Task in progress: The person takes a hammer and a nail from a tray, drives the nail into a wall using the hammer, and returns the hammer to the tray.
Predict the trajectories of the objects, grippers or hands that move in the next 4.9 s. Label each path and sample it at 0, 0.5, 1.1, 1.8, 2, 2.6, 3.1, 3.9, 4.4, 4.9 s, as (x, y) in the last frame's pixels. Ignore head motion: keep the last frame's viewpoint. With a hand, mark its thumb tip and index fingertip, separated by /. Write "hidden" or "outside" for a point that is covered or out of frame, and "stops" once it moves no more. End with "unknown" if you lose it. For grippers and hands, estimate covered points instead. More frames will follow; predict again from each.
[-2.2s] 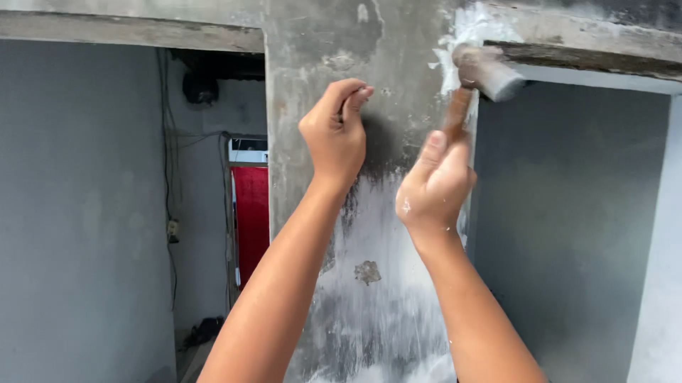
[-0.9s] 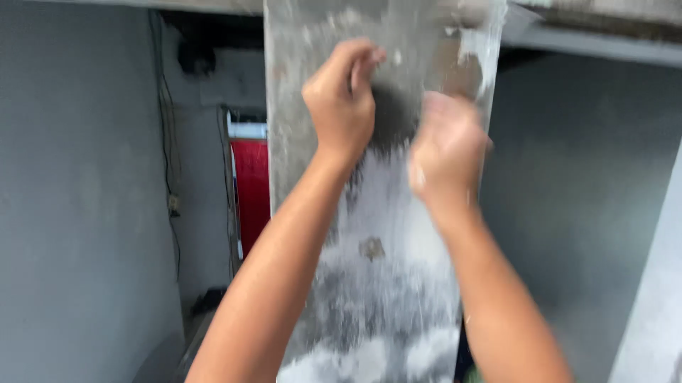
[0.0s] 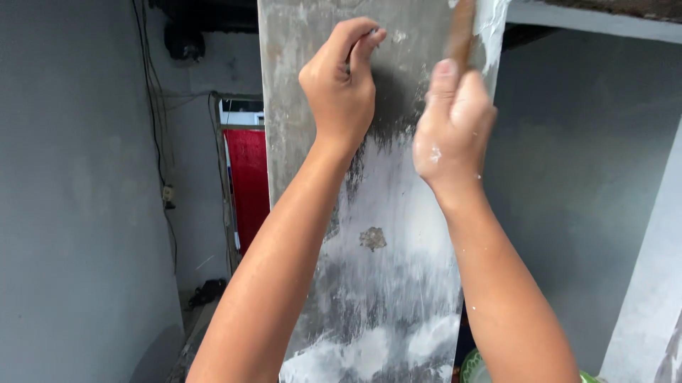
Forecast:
hammer with wooden handle: (460, 37) (422, 53) (470, 37) (451, 48) (453, 54) (492, 34) (464, 51) (422, 67) (549, 53) (537, 65)
small metal nail: (376, 31) (371, 18) (368, 24) (368, 30) (372, 30) (368, 27) (371, 31) (374, 37) (374, 36) (375, 44)
left hand: (373, 28)/(371, 24) (370, 21)/(365, 17) (365, 22)/(359, 17) (367, 28)/(361, 23) (369, 31)/(363, 26) (365, 27)/(359, 25) (365, 35)/(360, 30) (371, 40)/(367, 32) (367, 42)/(364, 34) (368, 47)/(366, 37)
right hand: (445, 63)/(438, 96) (409, 66)/(417, 101) (454, 68)/(436, 91) (442, 76)/(434, 106) (456, 66)/(446, 86) (472, 70)/(458, 97) (449, 72)/(438, 95) (421, 87)/(427, 116) (496, 81)/(475, 112) (477, 95)/(458, 111)

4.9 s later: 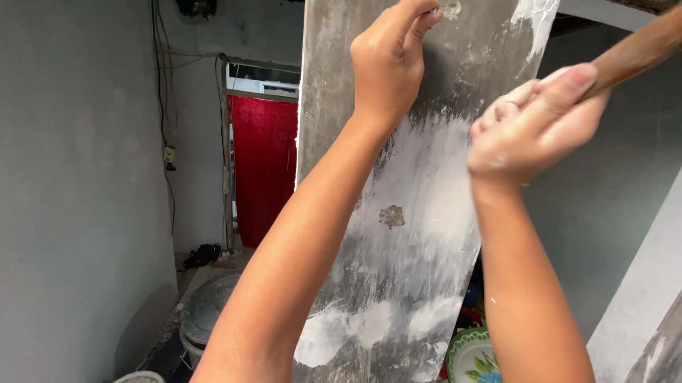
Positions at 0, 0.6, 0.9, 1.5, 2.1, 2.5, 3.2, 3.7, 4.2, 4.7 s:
hammer with wooden handle: (631, 55) (529, 31) (483, 37) (593, 52) (527, 35) (513, 32) (486, 33) (470, 34) (493, 34) outside
left hand: (427, 13)/(428, 1) (426, 12)/outside (428, 15)/(429, 7) (425, 22)/(424, 8) (419, 23)/(418, 27) (425, 19)/(423, 17) (418, 19)/(415, 24) (419, 14)/(419, 9) (420, 15)/(423, 1) (430, 3)/outside
right hand: (551, 84)/(518, 99) (517, 46)/(500, 89) (473, 52)/(474, 92) (559, 67)/(523, 90) (525, 54)/(496, 89) (517, 47)/(483, 86) (571, 38)/(529, 67) (493, 44)/(476, 75) (486, 62)/(464, 99) (582, 36)/(534, 65)

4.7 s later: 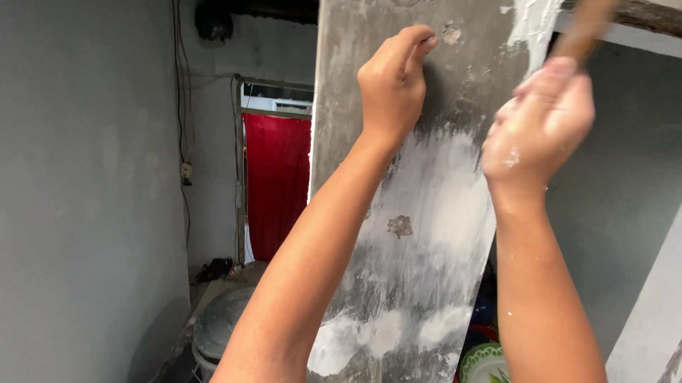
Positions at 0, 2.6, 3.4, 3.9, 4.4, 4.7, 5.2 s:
hammer with wooden handle: (583, 32) (518, 89) (538, 86) (504, 80) (476, 76) (473, 77) (469, 79)
left hand: (425, 41)/(426, 32) (418, 44)/(422, 46) (409, 52)/(408, 65) stops
right hand: (564, 66)/(524, 92) (501, 110)/(480, 135) (530, 86)/(495, 114) (558, 75)/(520, 88) (483, 76)/(477, 104) (550, 67)/(511, 93) (492, 75)/(478, 97)

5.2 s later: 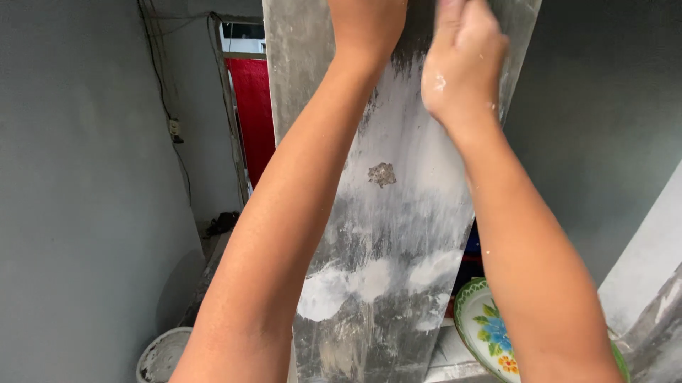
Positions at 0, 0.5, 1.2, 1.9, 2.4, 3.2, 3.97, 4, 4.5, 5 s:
hammer with wooden handle: outside (450, 3) outside outside (432, 88) (439, 161) (447, 198) (448, 200) (447, 232) (436, 292)
small metal nail: hidden hidden hidden hidden outside (427, 66) (416, 154) (416, 158) (407, 229) (401, 302)
right hand: outside/(467, 22) (453, 3)/(451, 39) outside/(454, 32) outside/(462, 34) (433, 114)/(428, 148) (437, 188)/(424, 207) (447, 226)/(427, 243) (448, 229)/(427, 244) (451, 259)/(429, 269) (441, 319)/(423, 326)

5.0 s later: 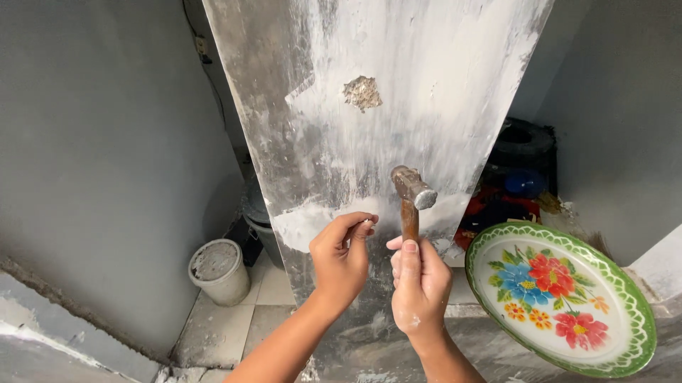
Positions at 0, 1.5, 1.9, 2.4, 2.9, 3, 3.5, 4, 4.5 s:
hammer with wooden handle: (410, 217) (339, 333) (310, 351) outside outside outside outside outside (570, 338)
small metal nail: (371, 222) (329, 365) outside outside outside outside outside outside (525, 310)
left hand: (366, 221)/(368, 216) (327, 368)/(327, 364) outside outside outside outside outside outside (523, 311)/(519, 306)
right hand: (409, 244)/(391, 249) (344, 356)/(336, 366) (320, 380)/outside outside outside outside outside outside (564, 360)/(556, 362)

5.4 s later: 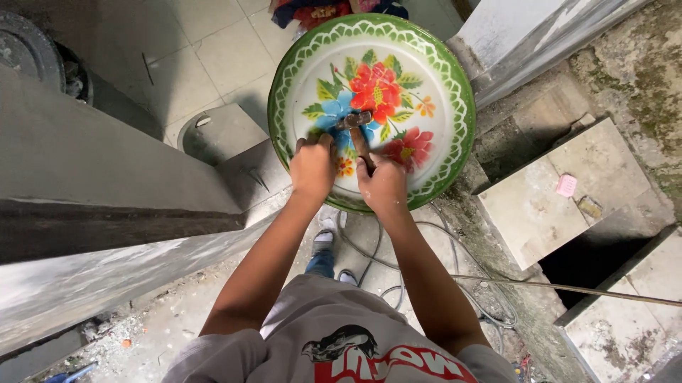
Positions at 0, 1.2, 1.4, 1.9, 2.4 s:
hammer with wooden handle: (359, 141) (354, 175) stops
left hand: (328, 156)/(329, 145) (380, 288)/(376, 264) (385, 308)/(380, 283) (370, 346)/(359, 320) outside/(305, 364)
right hand: (359, 160)/(364, 163) (401, 277)/(405, 261) (402, 295)/(406, 278) (386, 330)/(389, 304) (332, 369)/(325, 345)

